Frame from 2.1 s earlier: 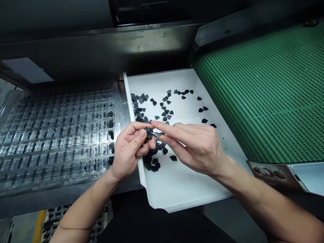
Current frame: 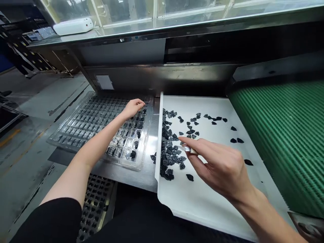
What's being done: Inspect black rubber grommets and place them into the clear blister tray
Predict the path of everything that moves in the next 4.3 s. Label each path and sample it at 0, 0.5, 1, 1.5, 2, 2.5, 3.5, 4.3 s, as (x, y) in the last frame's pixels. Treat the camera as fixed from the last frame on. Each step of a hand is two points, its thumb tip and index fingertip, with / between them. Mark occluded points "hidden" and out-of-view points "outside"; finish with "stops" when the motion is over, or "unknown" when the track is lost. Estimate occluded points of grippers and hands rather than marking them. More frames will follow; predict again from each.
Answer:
small trimming knife: (190, 150) (200, 151) (210, 152) (200, 149) (210, 143) (213, 140) (189, 143) (189, 142)
black rubber grommet: hidden (186, 144) (186, 150) (173, 152) (188, 147) (188, 141) (181, 138) (179, 138)
left hand: (145, 105)/(147, 106) (200, 121)/(215, 133) (191, 126)/(201, 125) (183, 126)/(204, 138) (188, 142)/(194, 138) (186, 150)/(188, 136) (180, 138)/(184, 134) (177, 136)/(182, 136)

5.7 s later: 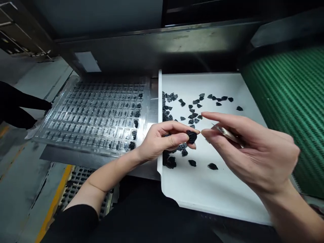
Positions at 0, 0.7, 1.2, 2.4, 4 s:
small trimming knife: (229, 135) (224, 137) (223, 138) (218, 137) (190, 149)
black rubber grommet: (191, 137) (191, 135) (194, 139) (172, 121) (140, 94)
left hand: (190, 136)/(196, 132) (191, 135)/(197, 129) (192, 142)/(195, 133) (168, 123)/(176, 118) (142, 96)/(142, 94)
right hand: (203, 132)/(203, 116) (202, 134)/(202, 140) (205, 138)/(205, 144) (221, 138)/(211, 137) (198, 145)/(189, 147)

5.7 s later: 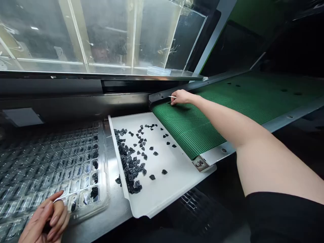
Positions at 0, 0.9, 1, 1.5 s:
small trimming knife: (173, 97) (157, 108) (143, 140) (155, 188)
black rubber grommet: (171, 103) (142, 134) (135, 141) hidden
right hand: (170, 104)/(172, 102) (148, 117)/(151, 115) (139, 140)/(139, 136) (150, 168)/(149, 170)

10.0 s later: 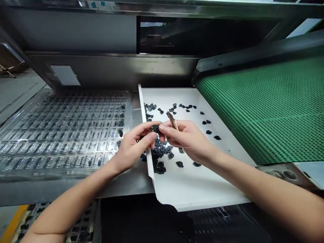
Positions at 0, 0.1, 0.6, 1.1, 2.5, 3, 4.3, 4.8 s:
small trimming knife: (174, 126) (175, 128) (179, 130) (160, 136) (158, 139) (158, 139) (172, 137) (176, 134)
black rubber grommet: (156, 128) (157, 131) (151, 133) (149, 135) (149, 138) (149, 139) (156, 141) (160, 146)
left hand: (157, 134)/(162, 124) (157, 136)/(161, 125) (150, 133)/(155, 131) (150, 135)/(154, 131) (148, 138)/(151, 136) (148, 139)/(151, 136) (153, 148)/(158, 137) (161, 152)/(163, 141)
right hand: (158, 126)/(163, 140) (158, 127)/(163, 141) (163, 129)/(162, 133) (163, 137)/(154, 127) (162, 139)/(152, 131) (162, 138)/(152, 131) (159, 139)/(160, 145) unknown

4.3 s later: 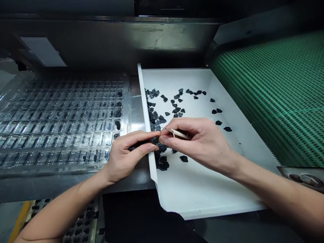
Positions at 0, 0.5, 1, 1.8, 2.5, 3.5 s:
small trimming knife: (178, 134) (185, 130) (193, 127) (185, 137) (186, 139) (205, 140)
black rubber grommet: (157, 138) (162, 143) (101, 108) (115, 84) (116, 82) hidden
left hand: (154, 146)/(160, 133) (163, 151)/(166, 136) (103, 112)/(106, 99) (117, 85)/(118, 83) (120, 87)/(120, 80) (168, 107)/(178, 104)

